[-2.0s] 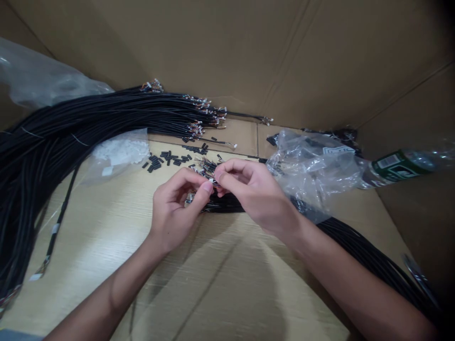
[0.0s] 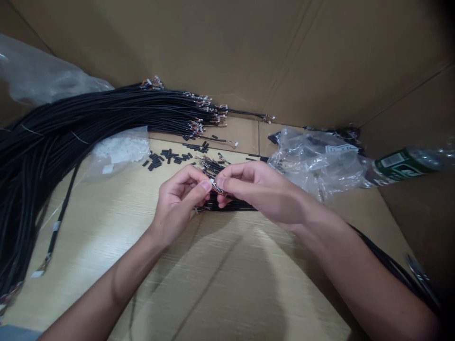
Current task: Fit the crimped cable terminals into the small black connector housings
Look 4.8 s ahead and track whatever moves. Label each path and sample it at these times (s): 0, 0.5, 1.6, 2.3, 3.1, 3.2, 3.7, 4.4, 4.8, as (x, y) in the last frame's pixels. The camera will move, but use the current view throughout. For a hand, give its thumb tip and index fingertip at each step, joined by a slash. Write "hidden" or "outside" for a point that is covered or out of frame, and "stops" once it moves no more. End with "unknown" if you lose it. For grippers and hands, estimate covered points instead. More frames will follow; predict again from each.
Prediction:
small white connector housing: (212, 181) (212, 182) (207, 177) (207, 170) (204, 169) (204, 170) (204, 173) (205, 176) (205, 179)
black cable with crimped colored wires: (223, 193) (223, 192) (219, 187) (217, 179) (214, 177) (214, 177) (215, 182) stops
left hand: (209, 183)/(207, 189) (210, 181)/(206, 189) (207, 179)/(205, 185) (209, 172)/(207, 180) (206, 172)/(204, 180) (199, 170)/(203, 177) (206, 174)/(204, 183) (206, 177)/(202, 183) (206, 180)/(203, 187)
right hand: (214, 186)/(215, 196) (214, 189)/(216, 190) (211, 178)/(214, 186) (214, 180)/(214, 177) (211, 178)/(214, 177) (211, 179)/(214, 178) (212, 181)/(212, 180) (214, 179)/(220, 179) (218, 179)/(223, 187)

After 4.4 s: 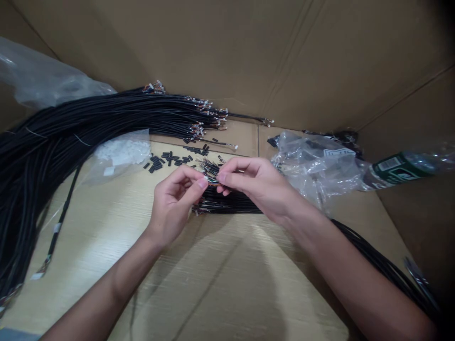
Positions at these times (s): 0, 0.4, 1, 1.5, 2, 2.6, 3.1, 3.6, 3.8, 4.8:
left hand: (207, 180)/(203, 186) (207, 183)/(203, 189) (205, 182)/(203, 193) (210, 182)/(207, 183) (210, 184)/(210, 182) (209, 179)/(207, 182) (208, 180)/(209, 174) (206, 179)/(209, 183) (206, 179)/(207, 187) (206, 178)/(203, 190)
right hand: (214, 182)/(221, 182) (219, 182)/(223, 190) (217, 186)/(210, 194) (216, 182)/(215, 191) (207, 188)/(213, 191) (214, 183)/(218, 193) (207, 183)/(215, 183) (213, 181)/(217, 183) (213, 182)/(217, 186) (213, 183)/(210, 192)

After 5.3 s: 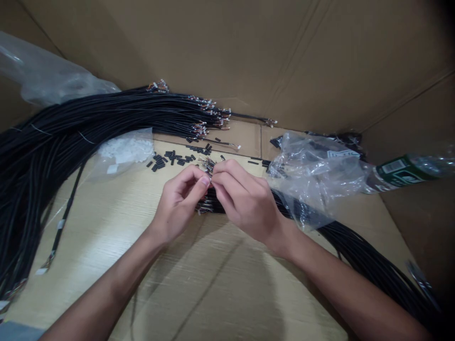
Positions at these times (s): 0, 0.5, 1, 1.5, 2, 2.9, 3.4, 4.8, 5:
left hand: (211, 178)/(207, 190) (210, 176)/(207, 188) (212, 173)/(211, 185) (211, 177)/(211, 178) (213, 179)/(213, 182) (214, 184)/(212, 184) stops
right hand: (218, 182)/(211, 191) (219, 181)/(219, 185) (218, 183)/(218, 183) (215, 188)/(214, 177) (214, 195)/(219, 184) (218, 186)/(221, 179) stops

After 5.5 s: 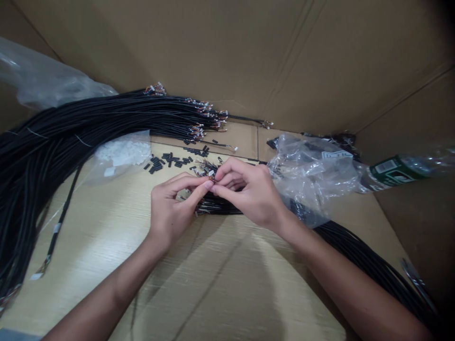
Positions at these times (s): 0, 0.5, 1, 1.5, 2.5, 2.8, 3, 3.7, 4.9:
small white connector housing: (211, 174) (210, 175) (204, 177) (206, 178) (202, 179) (203, 180) (203, 180) (207, 179) hidden
left hand: (211, 185)/(212, 184) (211, 182)/(211, 185) (204, 177)/(204, 185) (206, 179)/(207, 187) (208, 188)/(211, 175) (210, 188)/(212, 174) (209, 187)/(211, 177) (209, 186)/(210, 181) (207, 181)/(207, 179)
right hand: (212, 188)/(218, 184) (214, 188)/(216, 188) (215, 186)/(220, 186) (208, 182)/(216, 185) (214, 175)/(221, 177) (211, 175)/(221, 176) (208, 182)/(216, 180) (214, 176)/(219, 179) (207, 183)/(215, 184)

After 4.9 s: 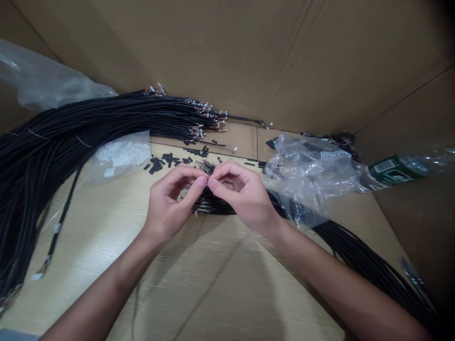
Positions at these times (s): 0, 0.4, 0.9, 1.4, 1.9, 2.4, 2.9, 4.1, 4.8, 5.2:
left hand: (206, 181)/(207, 179) (208, 180)/(207, 181) (208, 181)/(208, 179) (208, 179)/(205, 179) (207, 180)/(206, 182) (207, 179)/(206, 184) (207, 180)/(205, 185) (208, 181)/(206, 187) (207, 181)/(205, 189) (208, 181)/(204, 191)
right hand: (206, 183)/(214, 184) (211, 184)/(214, 190) (208, 182)/(212, 184) (210, 184)/(214, 184) (211, 186)/(214, 188) (211, 186)/(216, 188) (212, 187)/(217, 187) (212, 190)/(217, 188) (210, 191)/(214, 190) (205, 194)/(213, 191)

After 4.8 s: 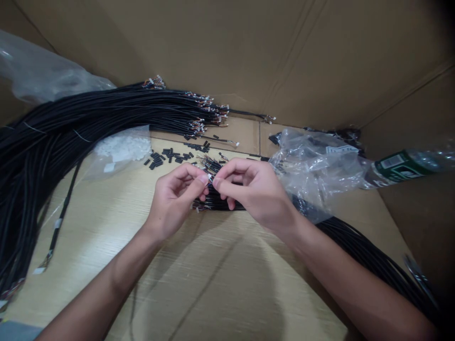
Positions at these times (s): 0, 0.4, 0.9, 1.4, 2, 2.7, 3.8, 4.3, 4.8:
left hand: (209, 176)/(206, 184) (210, 177)/(205, 186) (209, 175)/(205, 183) (207, 176)/(206, 181) (213, 180)/(208, 181) (212, 179)/(211, 172) (211, 177)/(209, 175) (212, 174)/(206, 179) (209, 178)/(209, 176)
right hand: (212, 186)/(216, 186) (206, 189)/(215, 187) (214, 176)/(215, 180) (213, 178)/(217, 183) (213, 175)/(218, 177) (213, 180)/(219, 181) (211, 177)/(217, 179) (215, 179)/(216, 188) (207, 181)/(214, 180)

